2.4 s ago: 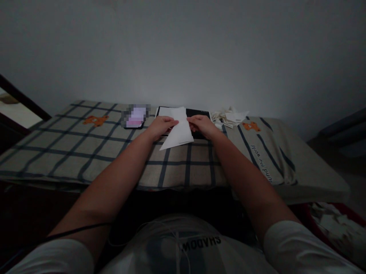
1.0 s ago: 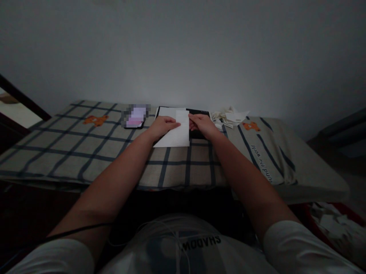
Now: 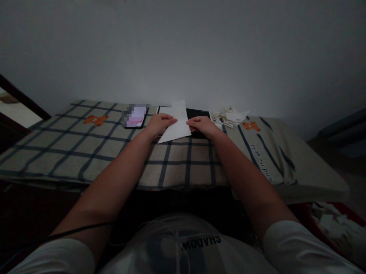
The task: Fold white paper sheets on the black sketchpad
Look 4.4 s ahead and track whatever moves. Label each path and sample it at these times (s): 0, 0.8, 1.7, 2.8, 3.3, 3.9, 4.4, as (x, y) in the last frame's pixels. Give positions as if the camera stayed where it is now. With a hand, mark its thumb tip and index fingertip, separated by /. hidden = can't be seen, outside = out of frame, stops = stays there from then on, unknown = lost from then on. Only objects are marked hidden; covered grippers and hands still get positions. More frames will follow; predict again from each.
white paper sheet: (180, 123) (178, 122) (177, 121) (180, 128) (180, 129) (180, 131) (179, 132)

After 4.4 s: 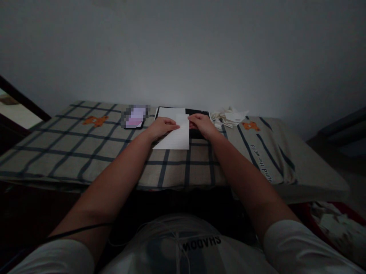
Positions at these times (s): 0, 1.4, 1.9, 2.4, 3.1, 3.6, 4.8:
white paper sheet: (179, 132) (178, 123) (179, 121) (178, 121) (178, 121) (178, 121) (179, 124)
left hand: (180, 128)/(176, 129) (176, 119)/(174, 120) (175, 121)/(172, 122) (174, 121)/(171, 122) (173, 120)/(172, 122) (175, 120)/(173, 122) (177, 124)/(171, 129)
right hand: (187, 118)/(187, 119) (184, 128)/(186, 129) (185, 129)/(187, 130) (184, 131)/(187, 132) (184, 132)/(187, 133) (184, 131)/(187, 132) (185, 123)/(188, 128)

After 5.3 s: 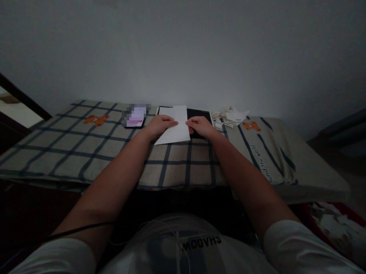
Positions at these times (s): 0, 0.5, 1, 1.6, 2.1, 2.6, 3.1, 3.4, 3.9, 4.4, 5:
white paper sheet: (179, 127) (177, 125) (178, 125) (178, 131) (179, 132) (179, 132) (178, 124) (182, 124) (183, 122) (179, 111) (181, 116)
left hand: (178, 125)/(175, 125) (176, 118)/(172, 120) (176, 120)/(173, 121) (179, 126)/(176, 128) (180, 129)/(178, 130) (179, 129)/(177, 130) (176, 119)/(172, 120) (175, 119)/(169, 107) (176, 113)/(172, 111) (173, 110)/(165, 104) (175, 116)/(171, 111)
right hand: (185, 123)/(187, 128) (184, 129)/(185, 127) (184, 126)/(184, 123) (186, 120)/(186, 121) (188, 115)/(189, 117) (186, 115)/(188, 121) (184, 122)/(186, 124) (190, 116)/(189, 118) (190, 112)/(188, 113) (189, 114)/(185, 103) (190, 117)/(188, 110)

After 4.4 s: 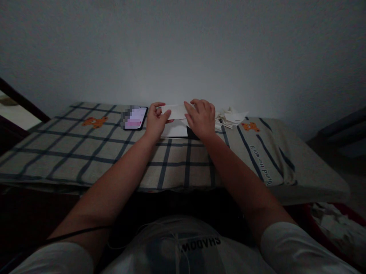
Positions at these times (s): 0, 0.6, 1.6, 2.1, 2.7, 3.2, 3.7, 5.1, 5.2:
left hand: (172, 111)/(164, 106) (174, 118)/(170, 113) (176, 118)/(174, 118) (181, 122)/(180, 121) (180, 121)/(180, 122) (182, 124)/(182, 125) (177, 118)/(176, 120) (178, 121)/(175, 121) (178, 121)/(175, 119)
right hand: (188, 115)/(184, 104) (189, 118)/(187, 111) (191, 116)/(188, 116) (184, 118)/(182, 119) (183, 122)/(182, 123) (183, 124)/(182, 125) (191, 121)/(190, 122) (186, 121)/(183, 119) (187, 120)/(183, 120)

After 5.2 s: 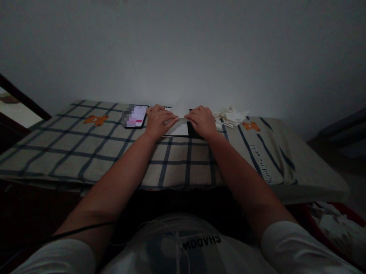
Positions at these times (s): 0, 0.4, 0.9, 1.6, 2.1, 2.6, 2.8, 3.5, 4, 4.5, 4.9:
white paper sheet: (181, 110) (182, 114) (179, 120) stops
right hand: (188, 119)/(184, 119) (194, 114)/(191, 112) (178, 127)/(177, 118) (183, 120)/(181, 121) (184, 118)/(183, 120) (184, 117)/(187, 122) (184, 116)/(186, 121) (183, 119)/(188, 122) (182, 122)/(185, 126) (182, 120)/(187, 126) (183, 120)/(190, 126)

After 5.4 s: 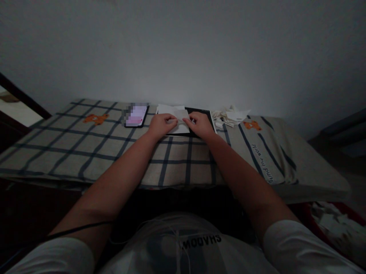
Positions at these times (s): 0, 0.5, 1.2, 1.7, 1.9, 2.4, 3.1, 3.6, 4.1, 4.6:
white paper sheet: (180, 116) (179, 115) (179, 115) (179, 117) (178, 114) (178, 113) (177, 114) (178, 112) (177, 113) (180, 108)

